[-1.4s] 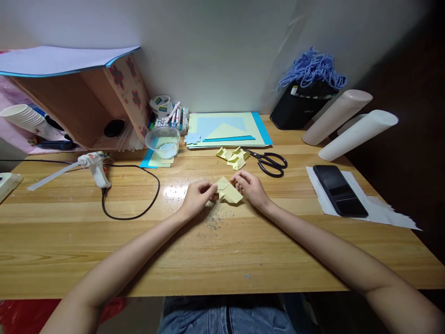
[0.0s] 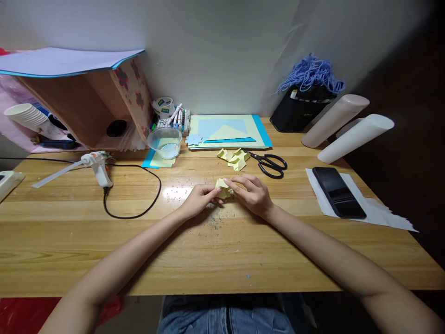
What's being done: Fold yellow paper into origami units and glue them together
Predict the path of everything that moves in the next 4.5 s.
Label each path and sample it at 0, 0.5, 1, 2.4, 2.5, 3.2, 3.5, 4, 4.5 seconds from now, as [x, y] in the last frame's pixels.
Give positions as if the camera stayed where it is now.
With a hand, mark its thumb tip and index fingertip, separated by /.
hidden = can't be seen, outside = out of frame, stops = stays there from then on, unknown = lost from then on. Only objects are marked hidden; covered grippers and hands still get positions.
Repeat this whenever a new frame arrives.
folded yellow paper: [223, 188] [221, 191] [221, 192] [222, 193] [223, 196] [224, 197] [223, 201] [223, 200] [221, 195]
left hand: [223, 190]/[227, 197] [223, 190]/[225, 198] [223, 189]/[224, 199] [224, 191]/[221, 203] [225, 193]/[222, 205] [224, 192]/[222, 203] [225, 197]/[221, 205] [224, 196]/[219, 204] [226, 195]/[223, 197]
right hand: [235, 188]/[224, 181] [233, 193]/[221, 186] [233, 192]/[221, 188] [228, 193]/[231, 199] [229, 192]/[231, 197] [229, 193]/[232, 195] [228, 197]/[232, 199] [228, 194]/[233, 201] [226, 197]/[233, 202]

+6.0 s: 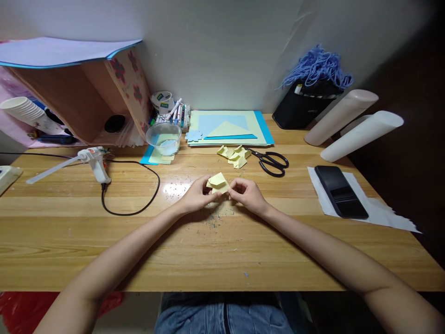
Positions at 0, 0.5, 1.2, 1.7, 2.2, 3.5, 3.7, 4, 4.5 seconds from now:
folded yellow paper: [218, 184] [220, 190] [220, 183] [221, 186] [222, 184] [225, 185] [226, 190] stops
left hand: [224, 194]/[223, 184] [220, 200]/[224, 186] [220, 187]/[218, 186] [222, 189]/[215, 195] [222, 185]/[216, 191] [223, 188]/[219, 192] [224, 191]/[220, 195] [225, 192]/[222, 198] [221, 186]/[219, 195]
right hand: [226, 192]/[231, 196] [230, 183]/[229, 188] [226, 189]/[231, 191] stops

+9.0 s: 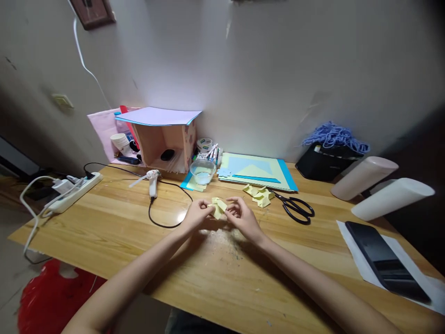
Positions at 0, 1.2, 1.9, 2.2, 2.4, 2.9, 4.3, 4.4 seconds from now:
folded yellow paper: [218, 209] [137, 208] [205, 207] stops
white hot glue gun: [152, 180] [165, 179] [239, 204] [233, 210] stops
left hand: [216, 209]/[211, 208] [130, 203]/[133, 203] [203, 201]/[201, 203] [201, 204]/[199, 206] stops
right hand: [226, 212]/[227, 203] [161, 187]/[160, 188] [233, 213]/[231, 222] [227, 219]/[229, 231] [227, 219]/[228, 230] [226, 219]/[226, 226] [226, 218]/[230, 233] [226, 218]/[230, 233]

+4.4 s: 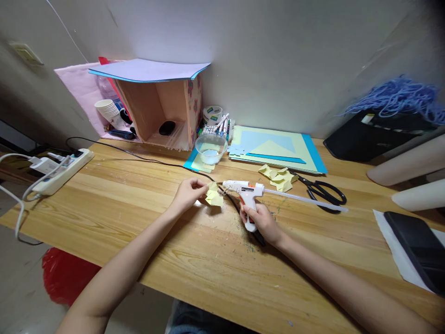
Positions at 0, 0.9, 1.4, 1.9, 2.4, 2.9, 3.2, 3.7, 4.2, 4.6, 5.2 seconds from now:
folded yellow paper: [214, 195] [204, 211] [229, 236] [216, 190] [212, 184] [213, 186] [213, 188] [213, 190] [215, 193] stops
white hot glue gun: [248, 196] [243, 190] [168, 170] stops
left hand: [210, 187]/[206, 190] [207, 193]/[201, 194] [230, 216]/[224, 216] [210, 181]/[207, 183] [207, 179]/[204, 180] [206, 177]/[208, 180] [212, 182]/[207, 180] [213, 185]/[206, 180] [217, 188]/[210, 182] stops
right hand: [241, 206]/[245, 223] [237, 200]/[238, 215] [160, 182]/[167, 177] [197, 191]/[200, 191] [220, 189]/[219, 190] [222, 188]/[222, 188] [221, 191]/[222, 190] [225, 184]/[223, 190] [221, 189]/[224, 193] [220, 190]/[224, 194] [217, 195]/[224, 197]

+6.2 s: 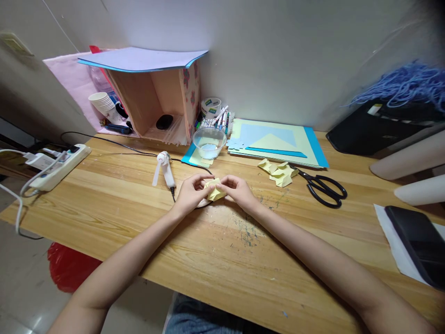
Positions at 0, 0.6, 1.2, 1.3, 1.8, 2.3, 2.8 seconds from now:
folded yellow paper: [214, 189] [208, 185] [211, 192] [213, 197] [157, 234] [146, 168] [179, 182]
white hot glue gun: [165, 167] [165, 167] [165, 167] [165, 167] [165, 167] [180, 162] [209, 177]
left hand: [215, 187]/[214, 178] [208, 181]/[208, 178] [211, 191]/[214, 183] [213, 189]/[216, 187] [168, 226]/[173, 228] [146, 161]/[148, 162] [178, 179]/[180, 180]
right hand: [217, 186]/[220, 188] [221, 181]/[217, 181] [220, 184]/[222, 177] [218, 187]/[219, 180] [176, 183]/[182, 173] [178, 174]/[178, 173] [206, 189]/[204, 190]

